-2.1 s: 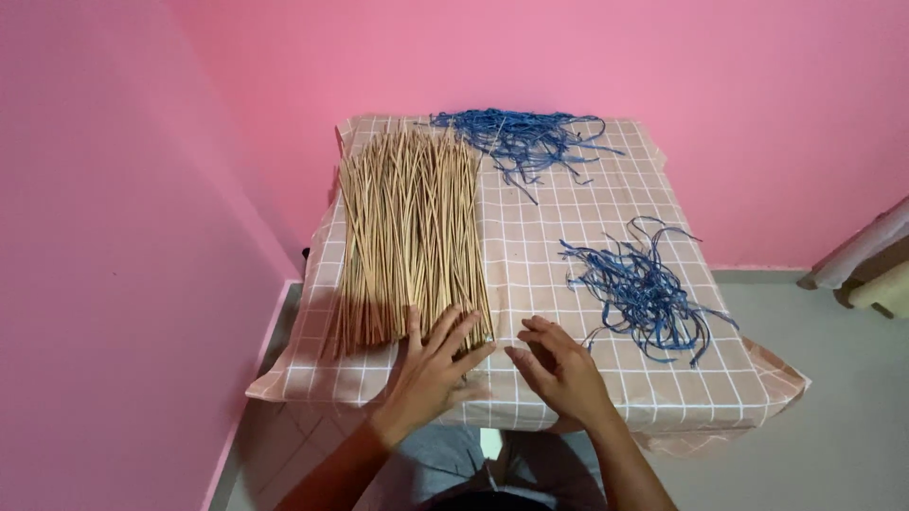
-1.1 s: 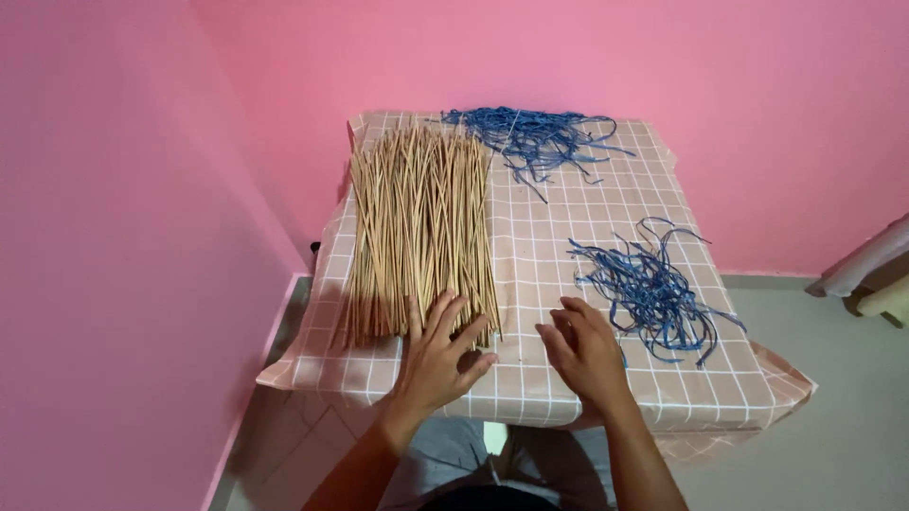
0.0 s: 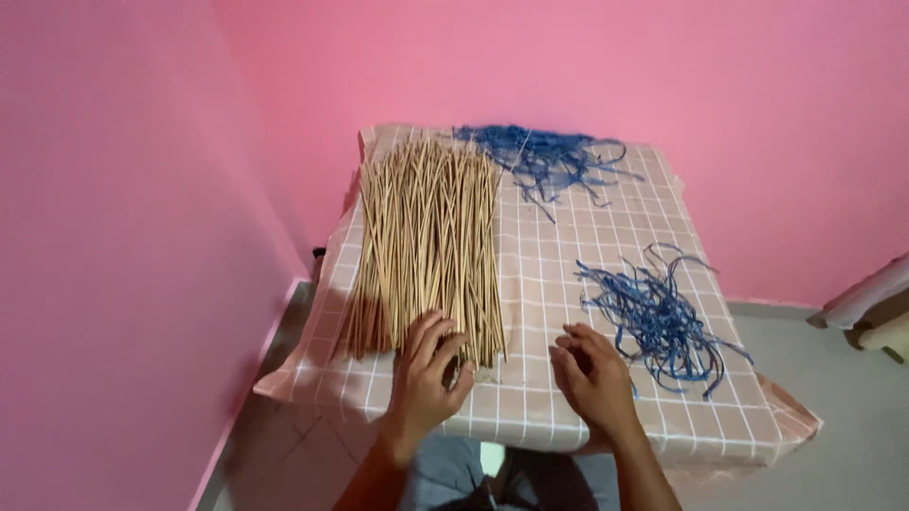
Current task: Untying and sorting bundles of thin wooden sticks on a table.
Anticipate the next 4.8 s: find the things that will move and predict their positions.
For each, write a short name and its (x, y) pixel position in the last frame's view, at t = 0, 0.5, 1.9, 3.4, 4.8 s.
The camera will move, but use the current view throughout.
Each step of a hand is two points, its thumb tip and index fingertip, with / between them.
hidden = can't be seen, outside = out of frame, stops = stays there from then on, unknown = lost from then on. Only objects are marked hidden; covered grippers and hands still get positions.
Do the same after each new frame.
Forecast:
bunch of thin wooden sticks: hidden hidden (444, 248) (628, 175) (625, 193)
left hand: (468, 359)/(464, 333) (471, 297)/(450, 289) (456, 251)/(457, 258) (575, 320)/(580, 307) (580, 346)/(575, 345)
right hand: (562, 350)/(563, 339) (561, 358)/(564, 348) (564, 352)/(565, 344) (560, 228)/(573, 271) (570, 239)/(579, 284)

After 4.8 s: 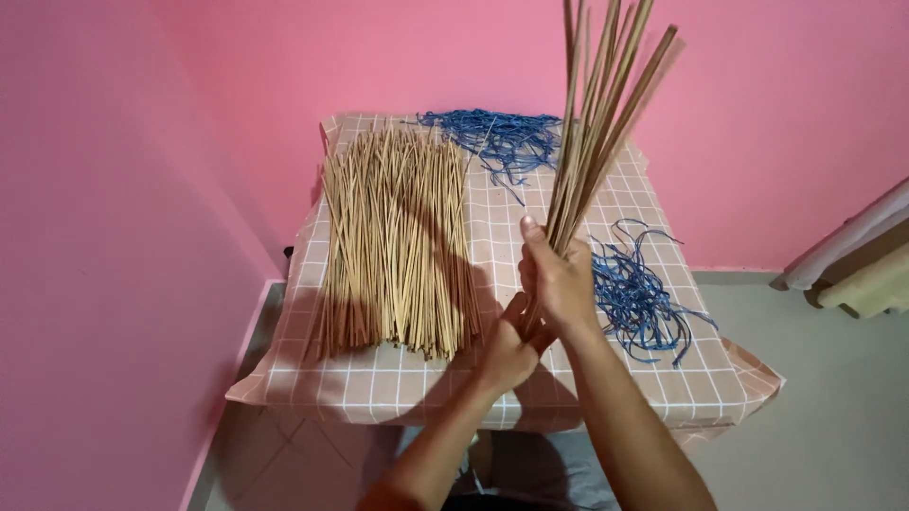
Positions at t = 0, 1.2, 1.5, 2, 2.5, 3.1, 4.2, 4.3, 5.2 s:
bunch of thin wooden sticks: (582, 173) (497, 214) (493, 210) (439, 215) (439, 216) (450, 217) (447, 235) stops
sorted bunch of thin wooden sticks: hidden hidden hidden hidden (578, 194) (552, 221) (573, 207) (548, 205) (555, 214)
left hand: (549, 328)/(546, 327) (499, 328)/(509, 345) (498, 328)/(509, 345) (481, 331)/(490, 344) (474, 329)/(486, 334) (485, 338)/(493, 346) (488, 342)/(495, 336) (493, 345)/(497, 336) (496, 347)/(493, 341)
right hand: (530, 222)/(541, 266) (519, 320)/(511, 317) (521, 318)/(511, 318) (550, 316)/(533, 310) (521, 322)/(506, 327) (526, 316)/(511, 320) (529, 315)/(515, 320) (505, 322)/(497, 324) (513, 326)/(499, 327)

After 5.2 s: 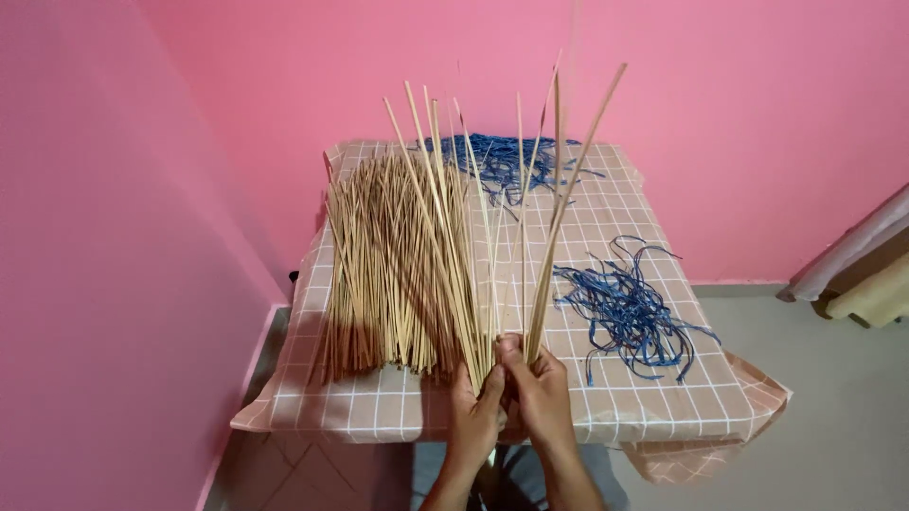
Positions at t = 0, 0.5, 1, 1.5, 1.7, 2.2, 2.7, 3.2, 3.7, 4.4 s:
bunch of thin wooden sticks: (453, 258) (453, 261) (442, 261) (450, 262) (440, 262) (433, 266) (433, 263) (454, 267) (445, 265) (461, 263)
sorted bunch of thin wooden sticks: (550, 234) (541, 226) (618, 227) (541, 230) (556, 234) (571, 236) (626, 230) (549, 232) (629, 224) (553, 225)
left hand: (498, 367)/(495, 361) (489, 363)/(496, 353) (481, 360)/(488, 366) (494, 369)/(495, 367) (484, 363)/(490, 359) (489, 365)/(490, 368) (477, 358)/(488, 360) (489, 370)/(495, 360) (479, 364)/(491, 369) (497, 369)/(499, 356)
right hand: (513, 346)/(500, 346) (504, 344)/(495, 351) (544, 331)/(530, 341) (504, 350)/(497, 354) (517, 341)/(506, 348) (512, 345)/(501, 346) (535, 335)/(520, 342) (500, 352)/(492, 352) (544, 333)/(528, 339) (509, 340)/(497, 350)

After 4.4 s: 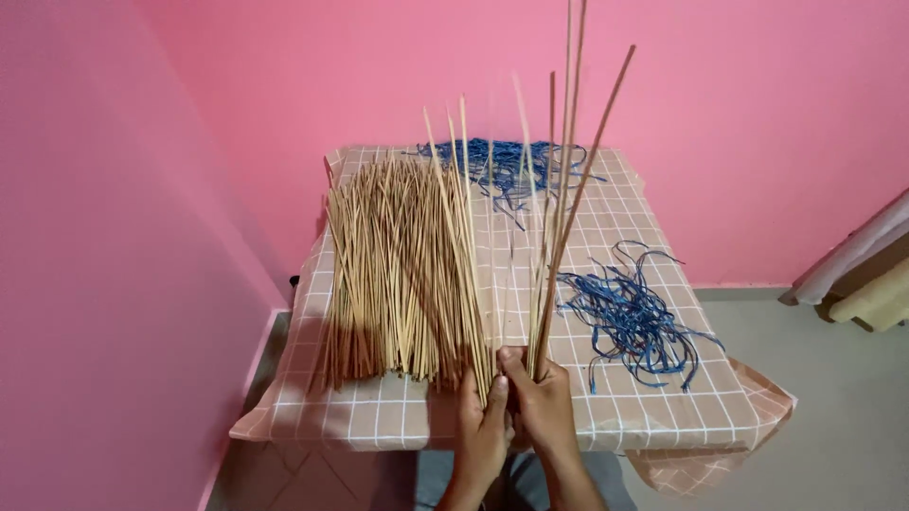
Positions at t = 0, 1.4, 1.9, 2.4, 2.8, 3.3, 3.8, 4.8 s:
bunch of thin wooden sticks: (463, 273) (470, 212) (483, 236) (467, 246) (454, 245) (466, 237) (447, 234) (433, 242)
sorted bunch of thin wooden sticks: (555, 234) (579, 162) (550, 200) (524, 207) (581, 221) (534, 209) (575, 199) (607, 216)
left hand: (500, 380)/(501, 366) (486, 284)/(498, 291) (491, 315)/(473, 295) (487, 330)/(473, 316) (476, 331)/(486, 342) (485, 306)/(480, 296) (461, 309)/(466, 302) (464, 328)/(481, 334)
right hand: (512, 351)/(500, 360) (525, 265)/(514, 275) (501, 307)/(492, 307) (504, 318)/(493, 327) (525, 314)/(514, 332) (502, 298)/(491, 304) (530, 284)/(515, 295) (545, 308)/(528, 319)

